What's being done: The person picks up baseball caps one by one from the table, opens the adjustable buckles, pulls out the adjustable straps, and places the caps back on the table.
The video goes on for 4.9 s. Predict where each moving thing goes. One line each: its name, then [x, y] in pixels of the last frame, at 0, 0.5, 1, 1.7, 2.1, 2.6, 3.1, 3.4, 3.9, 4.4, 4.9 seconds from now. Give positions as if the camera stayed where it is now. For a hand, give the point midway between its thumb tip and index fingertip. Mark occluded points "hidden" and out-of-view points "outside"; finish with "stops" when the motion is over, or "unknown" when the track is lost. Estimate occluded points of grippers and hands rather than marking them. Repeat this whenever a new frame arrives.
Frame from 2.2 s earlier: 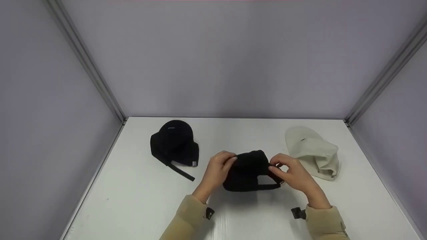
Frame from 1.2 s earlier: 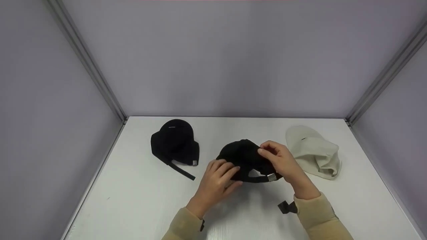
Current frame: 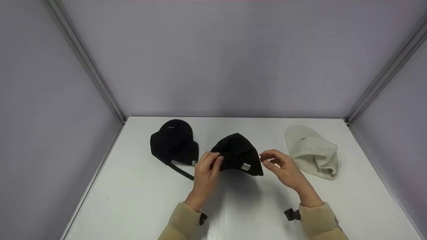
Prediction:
black baseball cap with white R logo: [237, 153] [237, 154] [240, 170] [237, 184] [236, 185] [235, 187] [235, 188] stops
left hand: [221, 157] [222, 158] [219, 154] [219, 154] [218, 154] [217, 155] [228, 152] [234, 154] [231, 152] [226, 150] [224, 151]
right hand: [261, 160] [257, 165] [260, 160] [256, 159] [251, 161] [249, 163] [245, 162] [244, 162] [242, 162] [240, 163] [243, 162]

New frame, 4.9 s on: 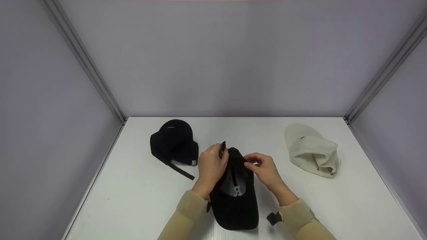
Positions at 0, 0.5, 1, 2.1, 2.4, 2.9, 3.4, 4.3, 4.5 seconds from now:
left hand: [223, 151] [228, 150] [229, 149] [224, 149] [228, 158] [229, 159] [230, 157] [233, 152] [234, 153]

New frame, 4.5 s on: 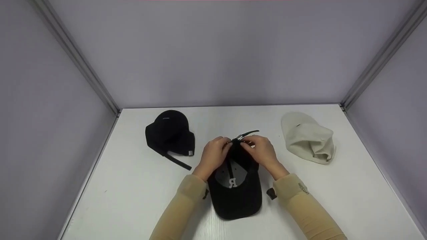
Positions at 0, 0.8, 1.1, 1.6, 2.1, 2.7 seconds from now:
left hand: [230, 142] [229, 143] [225, 145] [222, 141] [217, 141] [212, 154]

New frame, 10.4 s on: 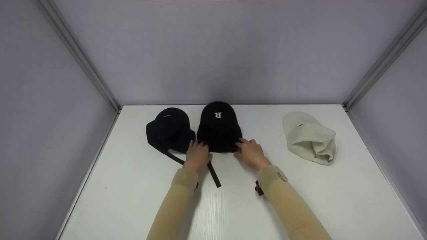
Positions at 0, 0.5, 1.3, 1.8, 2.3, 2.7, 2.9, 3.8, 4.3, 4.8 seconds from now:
cream baseball cap: [310, 139] [310, 139] [310, 139] [310, 139] [308, 137] [307, 137] [305, 137] [282, 154] [278, 161] [276, 164]
left hand: [208, 151] [210, 157] [235, 161] [250, 160] [258, 161] [261, 162] [261, 162] [262, 162] [259, 154] [258, 153]
right hand: [234, 148] [242, 152] [275, 153] [301, 150] [320, 144] [316, 144] [312, 145] [289, 147] [283, 146] [282, 145]

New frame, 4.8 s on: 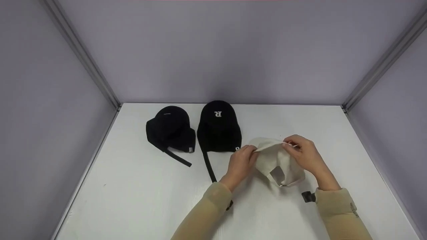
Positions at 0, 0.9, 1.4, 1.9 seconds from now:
cream baseball cap: [276, 163] [269, 156] [263, 154] [259, 149]
left hand: [257, 152] [246, 143] [243, 143] [237, 143]
right hand: [282, 144] [284, 152] [275, 160] [278, 145]

